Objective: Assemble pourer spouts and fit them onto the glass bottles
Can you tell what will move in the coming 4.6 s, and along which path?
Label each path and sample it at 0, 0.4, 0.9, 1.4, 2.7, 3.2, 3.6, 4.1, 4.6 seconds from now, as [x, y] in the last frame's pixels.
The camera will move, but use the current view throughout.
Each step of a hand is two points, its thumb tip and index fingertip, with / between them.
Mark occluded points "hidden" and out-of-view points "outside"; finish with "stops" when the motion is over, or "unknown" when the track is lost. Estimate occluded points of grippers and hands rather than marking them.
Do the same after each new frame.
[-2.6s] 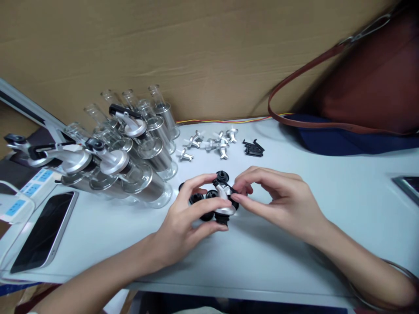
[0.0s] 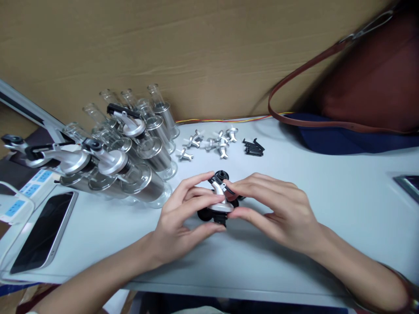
silver pourer spout with black stopper: [221, 203] [221, 206] [219, 205] [221, 209] [214, 200] [235, 205] [241, 208] [207, 243] [164, 175]
black plastic lever: [223, 186] [222, 190] [220, 188] [217, 186] [211, 187] [236, 185] [249, 190] [219, 219] [170, 164]
glass bottle with steel sleeve: hidden hidden hidden hidden hidden hidden hidden [49, 109] [64, 152]
left hand: [225, 230]/[230, 200] [213, 219]/[228, 193] [212, 213]/[224, 190] [220, 224]/[233, 204] [212, 216]/[236, 203] [179, 216]/[189, 207] [82, 119]/[97, 101] outside unknown
right hand: [227, 211]/[222, 191] [228, 207]/[224, 194] [225, 212]/[226, 205] [224, 213]/[233, 220] [225, 216]/[223, 204] [234, 217]/[214, 208] [237, 216]/[212, 216] [184, 263]/[172, 251] [135, 223]/[145, 172]

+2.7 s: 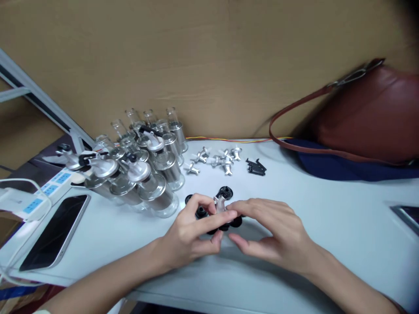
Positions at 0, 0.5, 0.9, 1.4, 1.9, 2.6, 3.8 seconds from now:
silver pourer spout with black stopper: [221, 212] [240, 217] [246, 220] [217, 246] [179, 186] [175, 182] hidden
black plastic lever: [219, 200] [241, 199] [253, 205] [228, 226] [185, 176] [183, 174] hidden
glass bottle with steel sleeve: hidden hidden hidden [98, 126] [103, 159] [110, 210] outside
left hand: [218, 227]/[242, 215] [195, 220]/[204, 214] [119, 135]/[129, 120] [64, 75]/[77, 75] unknown
right hand: [231, 227]/[230, 216] [239, 229]/[222, 218] [242, 227]/[220, 226] [197, 261]/[187, 252] [149, 228]/[163, 181] [149, 204]/[157, 173] unknown

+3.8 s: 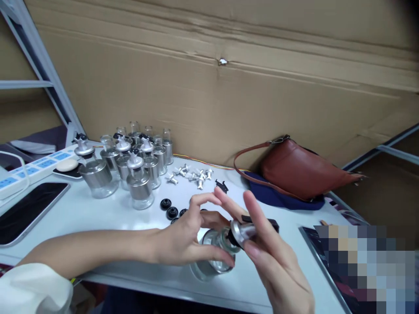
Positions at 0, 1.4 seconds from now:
silver pourer spout with black stopper: [240, 233] [238, 248]
black plastic lever: [261, 222] [251, 230]
left hand: [232, 267]/[228, 210] [222, 255]/[233, 256]
right hand: [243, 237]/[243, 194] [233, 255]/[238, 244]

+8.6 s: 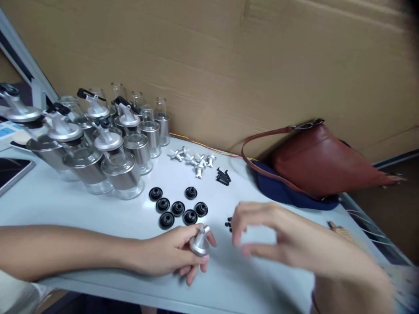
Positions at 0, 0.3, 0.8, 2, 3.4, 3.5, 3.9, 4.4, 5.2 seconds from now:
silver pourer spout: [200, 242] [200, 245] [201, 236] [205, 240] [195, 223] [195, 224] [196, 224] [197, 224] [199, 230]
small black spout tip cap: hidden hidden [226, 215] [220, 228] [206, 211] [206, 213] [206, 215] [208, 216] [216, 224]
left hand: [217, 259]/[211, 248] [210, 276]/[204, 256] [216, 250]/[208, 244] [200, 238]/[208, 253] [192, 220]/[197, 233] [193, 222]/[197, 234] [192, 217]/[195, 236] [198, 219]/[197, 239] [207, 246]/[201, 229]
right hand: [233, 243]/[230, 237] [237, 231]/[228, 221] [229, 216]/[227, 219] [220, 225]/[204, 219] [211, 211]/[202, 207] [211, 211]/[201, 208] [214, 211]/[202, 216] [212, 218]/[207, 230] [213, 217]/[229, 237]

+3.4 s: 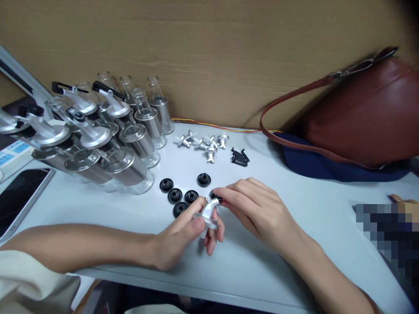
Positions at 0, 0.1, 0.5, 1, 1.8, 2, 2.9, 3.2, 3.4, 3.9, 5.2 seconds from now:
silver pourer spout: [208, 215] [208, 216] [209, 216] [211, 216] [213, 222] [211, 215] [213, 214] [217, 218] [220, 229] [276, 175] [232, 197]
small black spout tip cap: [220, 200] [221, 202] [220, 204] [224, 205] [233, 215] [228, 207] [228, 205] [235, 214] [243, 223] hidden hidden
black ribbed stopper: [204, 180] [204, 180] [204, 180] [204, 180] [204, 180] [204, 180] [204, 180] [204, 180] [204, 180] [204, 180] [216, 196]
left hand: [202, 213]/[212, 224] [203, 216]/[213, 225] [203, 210]/[211, 227] [210, 212]/[214, 231] [224, 242]/[217, 218] [208, 216]/[214, 220] [214, 218]/[213, 217] [222, 231]/[210, 220] [230, 247]/[214, 223] [198, 160]/[203, 160] [204, 193]/[205, 194]
right hand: [226, 199]/[215, 196] [226, 199]/[214, 196] [229, 199]/[217, 205] [227, 207]/[224, 220] [229, 207]/[251, 228] [229, 205]/[238, 223] [237, 188]/[240, 211] [209, 214]/[224, 227] [213, 218]/[229, 236] [301, 159]/[279, 184] [237, 189]/[235, 203]

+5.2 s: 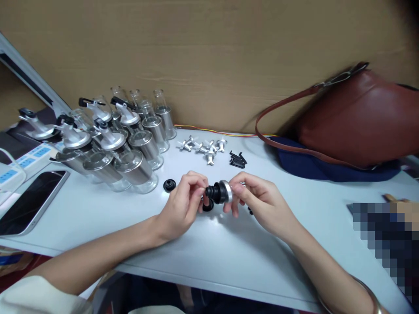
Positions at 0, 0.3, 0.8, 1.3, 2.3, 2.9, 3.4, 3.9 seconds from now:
silver pourer spout: [227, 191] [226, 191] [220, 193] [217, 196] [209, 191] [215, 185] [213, 194] [212, 215]
black ribbed stopper: [214, 192] [214, 191] [206, 192] [206, 194] [200, 195] [213, 194] [213, 202] [213, 222]
left hand: [203, 187]/[204, 190] [210, 204]/[202, 188] [206, 200]/[202, 189] [210, 204]/[203, 193] [207, 199]/[197, 192] [210, 200]/[205, 190] [215, 210]/[211, 192] [212, 239]/[213, 213]
right hand: [230, 183]/[231, 197] [226, 187]/[225, 194] [226, 197]/[218, 193] [226, 198]/[218, 201] [215, 200]/[211, 185] [219, 189]/[209, 184] [213, 204]/[205, 198] [221, 231]/[219, 223]

